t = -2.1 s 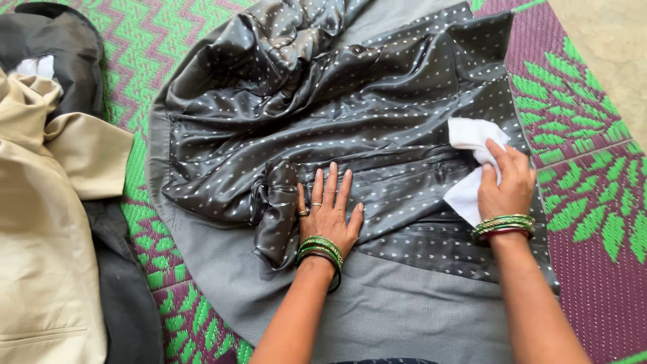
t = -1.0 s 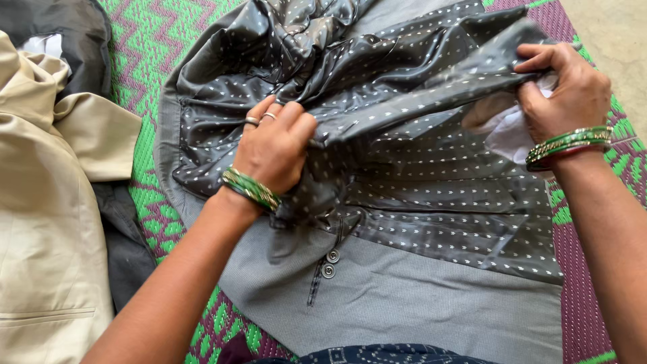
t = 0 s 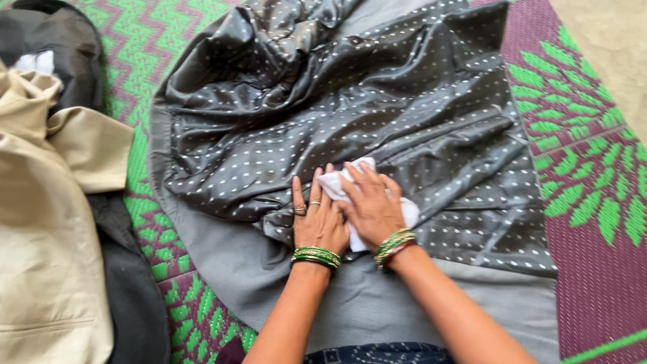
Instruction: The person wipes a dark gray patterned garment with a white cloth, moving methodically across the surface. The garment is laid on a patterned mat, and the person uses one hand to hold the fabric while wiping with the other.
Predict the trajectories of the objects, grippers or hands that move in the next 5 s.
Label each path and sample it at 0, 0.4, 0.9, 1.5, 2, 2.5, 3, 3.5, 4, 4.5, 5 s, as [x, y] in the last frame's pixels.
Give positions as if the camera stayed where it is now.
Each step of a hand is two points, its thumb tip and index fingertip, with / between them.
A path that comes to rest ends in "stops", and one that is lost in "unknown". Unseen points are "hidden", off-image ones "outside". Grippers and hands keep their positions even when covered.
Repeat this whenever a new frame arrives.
white cloth: [364, 200] [448, 157] [429, 168] [417, 176] [354, 198] [353, 193] [413, 166] [427, 169] [392, 181] [345, 200] [363, 188]
left hand: [349, 216]/[338, 176] [366, 246]/[329, 185] [361, 244]/[324, 187] [359, 240]/[324, 183] [353, 242]/[325, 190] [354, 241]/[325, 192] [357, 236]/[325, 183] [357, 238]/[326, 185] [356, 238]/[325, 185] [351, 243]/[326, 193] [355, 240]/[327, 193]
right hand: [342, 203]/[343, 178] [440, 145]/[445, 128] [419, 173]/[419, 146] [406, 183]/[406, 158] [347, 212]/[340, 184] [351, 197]/[344, 169] [408, 169]/[410, 144] [425, 174]/[429, 144] [386, 192]/[383, 163] [339, 216]/[333, 190] [366, 200]/[360, 175]

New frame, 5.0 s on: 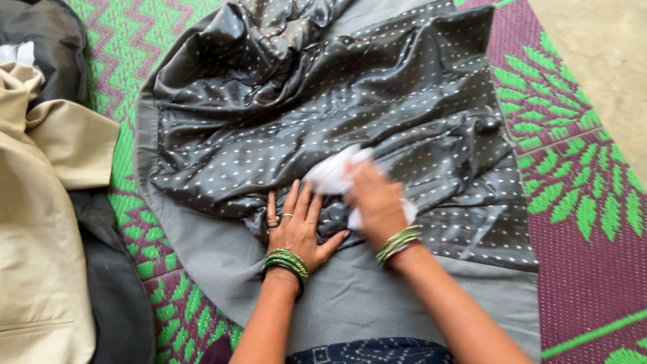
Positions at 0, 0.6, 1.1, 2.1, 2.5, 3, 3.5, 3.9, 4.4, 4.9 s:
white cloth: [354, 184] [389, 163] [363, 169] [466, 135] [400, 169] [467, 216] [469, 199] [471, 199] [473, 211] [537, 164]
gray jacket with dotted lining: [334, 162] [334, 159] [330, 158] [329, 153] [329, 153] [331, 153] [331, 150] [327, 151] [324, 152] [336, 148]
left hand: [346, 236]/[318, 189] [312, 213]/[329, 185] [355, 186]/[341, 152] [375, 205]/[360, 160] [379, 207]/[360, 158] [420, 141]/[425, 131] [472, 121]/[460, 116] [465, 116]/[454, 120] [460, 116]/[451, 116] [461, 130]/[455, 125]
right hand: [357, 196]/[351, 171] [386, 172]/[385, 145] [359, 183]/[357, 153] [475, 145]/[488, 118] [405, 193]/[401, 167] [473, 179]/[474, 164] [476, 163]/[499, 138] [474, 164]/[478, 156] [470, 178]/[472, 179] [563, 134]/[570, 129]

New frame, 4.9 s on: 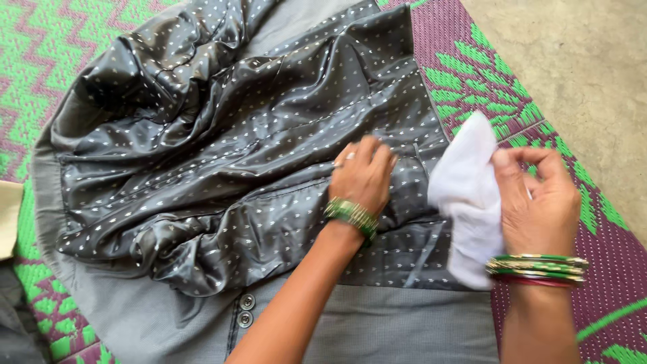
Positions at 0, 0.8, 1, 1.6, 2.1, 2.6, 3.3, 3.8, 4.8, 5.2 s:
white cloth: [470, 197] [406, 174] [318, 207] [310, 194] [389, 172] [386, 174] [381, 188] [388, 58] [413, 136] [342, 61]
gray jacket with dotted lining: [261, 194] [254, 197] [254, 197] [254, 197] [254, 197] [254, 197] [261, 195] [227, 191] [236, 187] [241, 189]
left hand: [394, 160]/[386, 155] [322, 253]/[291, 198] [319, 252]/[293, 203] [320, 252]/[293, 200] [318, 250]/[288, 198] [319, 251]/[289, 198] [274, 251]/[272, 213] [145, 210]/[140, 212] [229, 205]/[217, 190] [162, 141]/[149, 134]
right hand: [491, 164]/[499, 156] [415, 170]/[427, 145] [314, 219]/[307, 190] [328, 215]/[320, 194] [401, 180]/[401, 157] [391, 186]/[390, 160] [381, 184]/[376, 152] [401, 41]/[395, 19] [384, 100]/[384, 85] [322, 10]/outside

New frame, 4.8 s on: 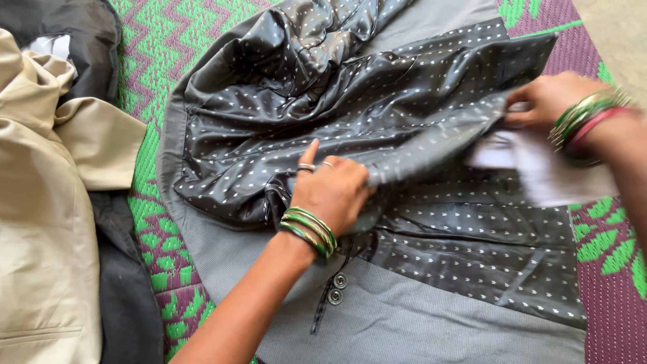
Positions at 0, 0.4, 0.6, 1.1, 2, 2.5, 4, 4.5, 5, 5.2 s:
white cloth: [536, 162] [487, 75] [353, 121] [400, 87] [408, 96] [327, 155] [509, 165] [453, 135] [512, 166] [449, 177]
gray jacket with dotted lining: [369, 177] [368, 180] [364, 178] [360, 178] [363, 182] [364, 182] [363, 194] [366, 188] [364, 185] [365, 180]
left hand: [373, 192]/[360, 176] [307, 120]/[298, 112] [337, 183]/[323, 153] [343, 219]/[304, 152] [345, 213]/[307, 152] [344, 211]/[307, 156] [345, 227]/[338, 181] [347, 208]/[330, 161] [341, 208]/[332, 168] [340, 214]/[335, 174]
right hand: [513, 121]/[512, 106] [484, 23]/[496, 8] [366, 93]/[370, 84] [411, 107]/[405, 85] [421, 126]/[411, 100] [353, 185]/[334, 161] [514, 161]/[556, 144] [450, 134]/[447, 116] [495, 186]/[499, 169] [446, 189]/[455, 161]

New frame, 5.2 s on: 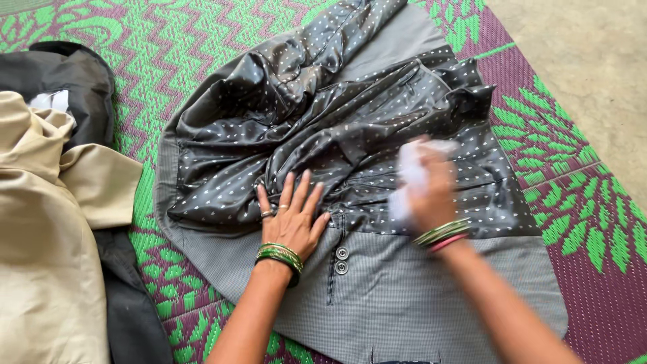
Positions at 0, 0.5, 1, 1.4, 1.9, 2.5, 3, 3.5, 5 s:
white cloth: [417, 174] [431, 186] [355, 195] [452, 180] [437, 188] [401, 186] [299, 208] [304, 200] [222, 197]
gray jacket with dotted lining: [346, 182] [350, 181] [348, 186] [347, 185] [345, 184] [350, 184] [344, 177] [355, 174] [337, 163]
left hand: [327, 215]/[319, 181] [327, 215]/[313, 177] [325, 217]/[311, 179] [327, 216]/[312, 179] [324, 216]/[310, 178] [325, 217]/[309, 177] [271, 217]/[271, 192] [278, 182]/[284, 169] [204, 187]/[213, 160]
right hand: [415, 184]/[420, 160] [426, 169]/[433, 148] [341, 209]/[342, 185] [459, 161]/[461, 139] [439, 173]/[442, 158] [404, 197]/[400, 177] [297, 234]/[280, 210] [312, 230]/[308, 211] [229, 219]/[201, 199]

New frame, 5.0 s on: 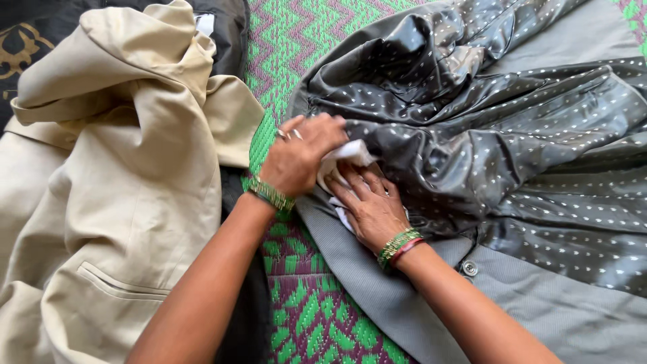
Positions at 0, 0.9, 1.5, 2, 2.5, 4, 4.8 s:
white cloth: [349, 177] [359, 235] [355, 242] [425, 163] [380, 225] [457, 215] [548, 236]
gray jacket with dotted lining: [480, 177] [477, 177] [479, 182] [469, 164] [460, 158] [467, 165] [462, 167]
left hand: [324, 159]/[342, 134] [328, 170]/[336, 137] [327, 167]/[334, 133] [380, 172]/[389, 146] [363, 145]/[366, 115] [371, 178]/[375, 147] [422, 208]/[451, 194]
right hand: [347, 201]/[329, 173] [387, 262]/[362, 260] [382, 275]/[354, 267] [452, 166]/[435, 150] [413, 254]/[384, 248] [465, 249]/[456, 219] [557, 241]/[550, 217]

